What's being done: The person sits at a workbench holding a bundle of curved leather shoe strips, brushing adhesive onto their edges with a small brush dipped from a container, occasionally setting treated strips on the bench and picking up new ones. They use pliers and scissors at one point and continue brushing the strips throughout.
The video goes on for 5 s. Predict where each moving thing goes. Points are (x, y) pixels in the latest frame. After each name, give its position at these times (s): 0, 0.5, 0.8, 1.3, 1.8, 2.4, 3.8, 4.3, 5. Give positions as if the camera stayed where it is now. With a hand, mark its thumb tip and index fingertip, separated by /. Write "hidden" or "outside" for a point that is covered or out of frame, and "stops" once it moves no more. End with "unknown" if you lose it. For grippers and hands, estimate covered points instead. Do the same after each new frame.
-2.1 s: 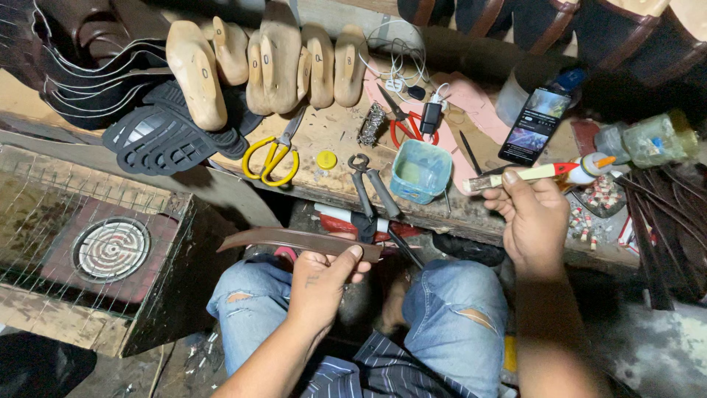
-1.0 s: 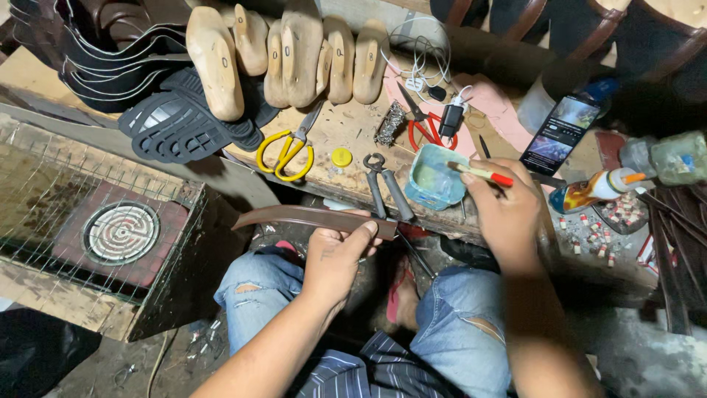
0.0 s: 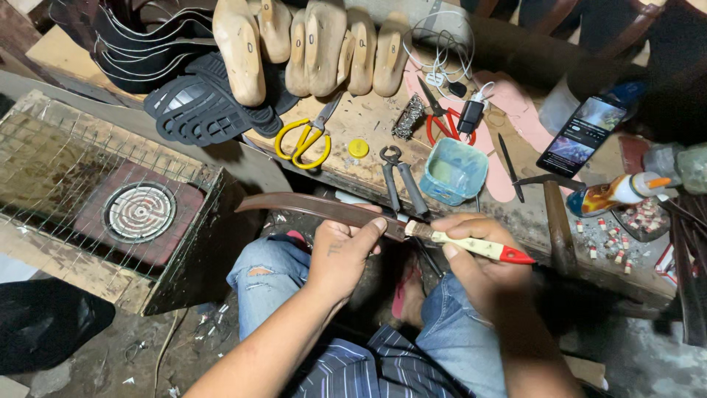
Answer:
small brush with cream and red handle: (470, 244) (443, 251) (459, 225) (460, 161) (495, 202) (478, 210) (445, 202) (463, 221) hidden
curved brown leather strip: (323, 208) (317, 211) (308, 209) (346, 221) (359, 238) (375, 236) (422, 182) outside outside
left hand: (382, 222)/(384, 215) (368, 219)/(368, 211) (369, 225)/(363, 205) (339, 200)/(347, 191) (382, 218)/(391, 214) (398, 225)/(410, 221) (403, 214)/(412, 188) outside outside
right hand: (450, 248)/(453, 234) (428, 255)/(429, 243) (439, 227)/(443, 218) (447, 170)/(458, 160) (481, 209)/(489, 194) (460, 219)/(468, 206) (414, 203)/(411, 203) (435, 221)/(431, 197) (701, 254)/outside

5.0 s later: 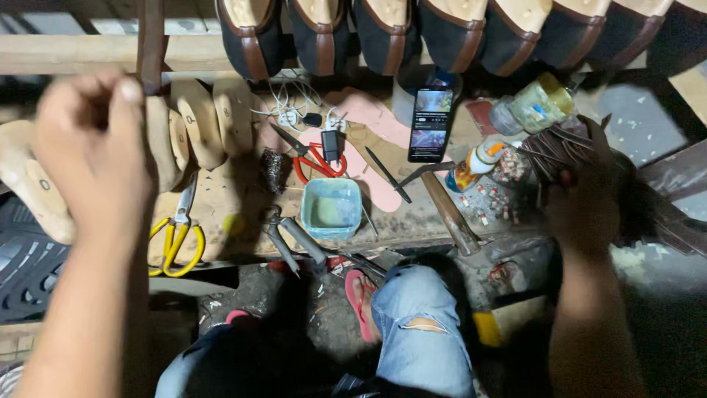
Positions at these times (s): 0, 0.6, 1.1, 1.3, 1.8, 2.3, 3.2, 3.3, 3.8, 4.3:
small brush with cream and red handle: hidden hidden hidden (404, 303) (359, 259) (369, 271) (363, 260) (359, 260) (357, 260) (331, 294)
bundle of brown leather strips: (591, 177) (608, 185) (535, 208) (343, 313) (272, 371) (246, 377) (224, 383) (226, 382) (233, 376) (239, 371)
left hand: (127, 93)/(120, 93) (249, 312)/(252, 302) (367, 321)/(359, 287) (364, 299)/(363, 262) (308, 308)/(324, 293) (312, 329)/(311, 314) (283, 349)/(294, 304) (283, 346)/(297, 302) (298, 340)/(305, 299) (300, 326)/(302, 318)
right hand: (561, 180)/(575, 157) (614, 178)/(645, 157) (532, 243)/(542, 228) (384, 336)/(377, 331) (330, 282)/(329, 280) (336, 280)/(327, 261) (343, 277)/(345, 263) (343, 277)/(343, 264) (333, 278)/(336, 264) (312, 311)/(317, 312)

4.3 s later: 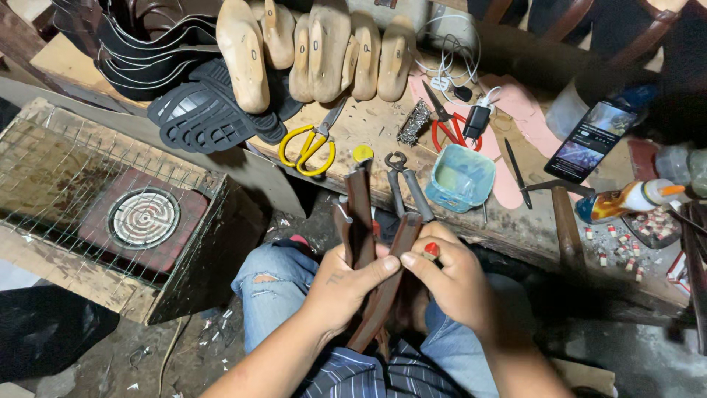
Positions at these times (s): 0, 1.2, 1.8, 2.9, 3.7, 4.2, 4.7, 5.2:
small brush with cream and red handle: (431, 252) (492, 178) (434, 273) (436, 274) (442, 270) (470, 260) (468, 275) (480, 251)
bundle of brown leather strips: (372, 263) (340, 230) (347, 219) (348, 214) (353, 204) (322, 10) outside outside
left hand: (392, 266)/(391, 261) (359, 256)/(367, 237) (366, 233)/(367, 216) (364, 231)/(366, 206) (363, 226)/(367, 189) (323, 42)/(327, 6) outside outside
right hand: (407, 258)/(409, 262) (483, 185)/(488, 173) (426, 283)/(431, 271) (429, 288)/(433, 278) (437, 284)/(443, 272) (457, 263)/(463, 257) (454, 280)/(458, 269) (472, 260)/(477, 248)

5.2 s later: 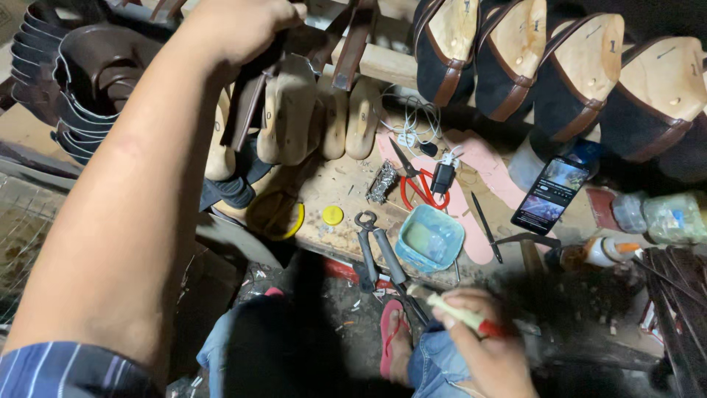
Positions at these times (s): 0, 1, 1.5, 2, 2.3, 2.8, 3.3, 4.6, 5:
small brush with cream and red handle: (455, 312) (472, 273) (477, 293) (457, 302) (454, 308) (407, 314) (444, 293) (417, 325) (444, 323)
bundle of brown leather strips: (260, 72) (296, 325) (327, 349) (321, 355) (321, 356) (345, 354) (328, 312) (309, 283) (271, 154)
left hand: (309, 10)/(306, 23) (318, 287)/(323, 287) (356, 336)/(360, 315) (345, 331)/(351, 321) (345, 333)/(349, 323) (376, 338)/(374, 303) (351, 321)/(351, 316) (337, 277)/(335, 272) (291, 172)/(279, 130)
right hand: (448, 322)/(452, 309) (463, 278)/(463, 262) (464, 303)/(475, 277) (433, 308)/(452, 298) (428, 311)/(448, 305) (388, 317)/(385, 324) (448, 280)/(428, 268) (415, 325)/(421, 319) (443, 322)/(448, 317)

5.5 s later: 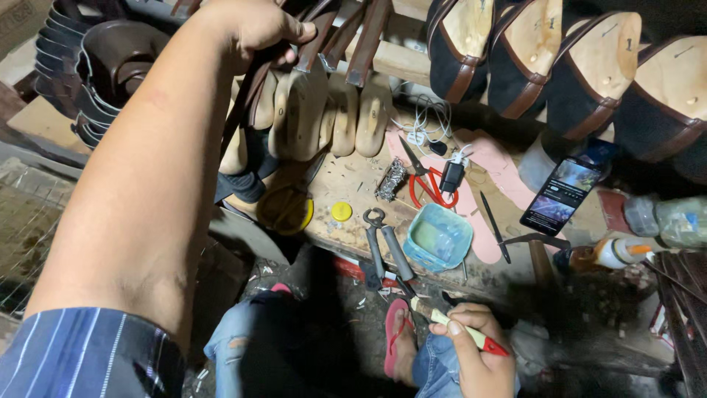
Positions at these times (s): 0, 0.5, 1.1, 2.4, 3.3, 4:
small brush with cream and red handle: (460, 328) (483, 284) (471, 241) (449, 294) (468, 226) (496, 280)
bundle of brown leather strips: (265, 55) (236, 115) (309, 314) (327, 336) (321, 342) (334, 367)
left hand: (322, 29)/(318, 32) (231, 17)/(238, 24) (337, 277)/(341, 273) (350, 316)/(376, 302) (340, 302)/(347, 286) (343, 395)/(350, 373)
right hand: (454, 328)/(453, 324) (480, 288)/(484, 284) (461, 245)/(470, 237) (454, 292)/(470, 280) (456, 229)/(470, 227) (500, 271)/(500, 266)

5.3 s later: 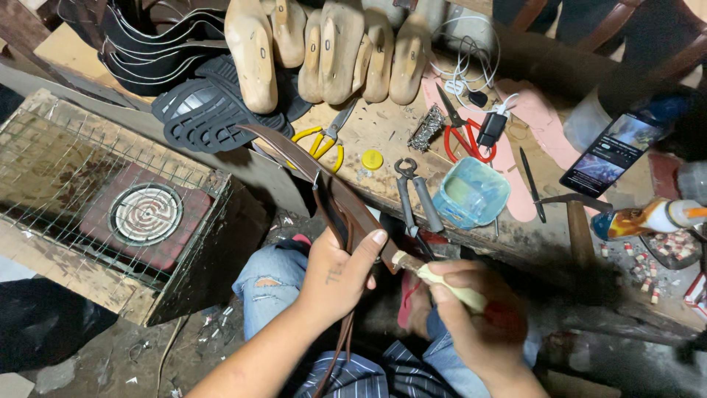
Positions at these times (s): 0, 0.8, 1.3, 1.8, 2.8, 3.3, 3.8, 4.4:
small brush with cream and red handle: (447, 284) (466, 281) (474, 285) (469, 283) (480, 258) (472, 256) (492, 181) (457, 292)
bundle of brown leather strips: (342, 227) (287, 89) (285, 6) (309, 105) (355, 300) (367, 287) (346, 312) (340, 225)
left hand: (377, 234)/(376, 233) (309, 97)/(295, 77) outside unknown
right hand: (441, 289)/(452, 281) (451, 286)/(461, 276) (461, 290)/(465, 283) (456, 289)/(460, 275) (460, 267)/(479, 253) (462, 254)/(481, 245) (477, 188)/(488, 177) (447, 294)/(452, 282)

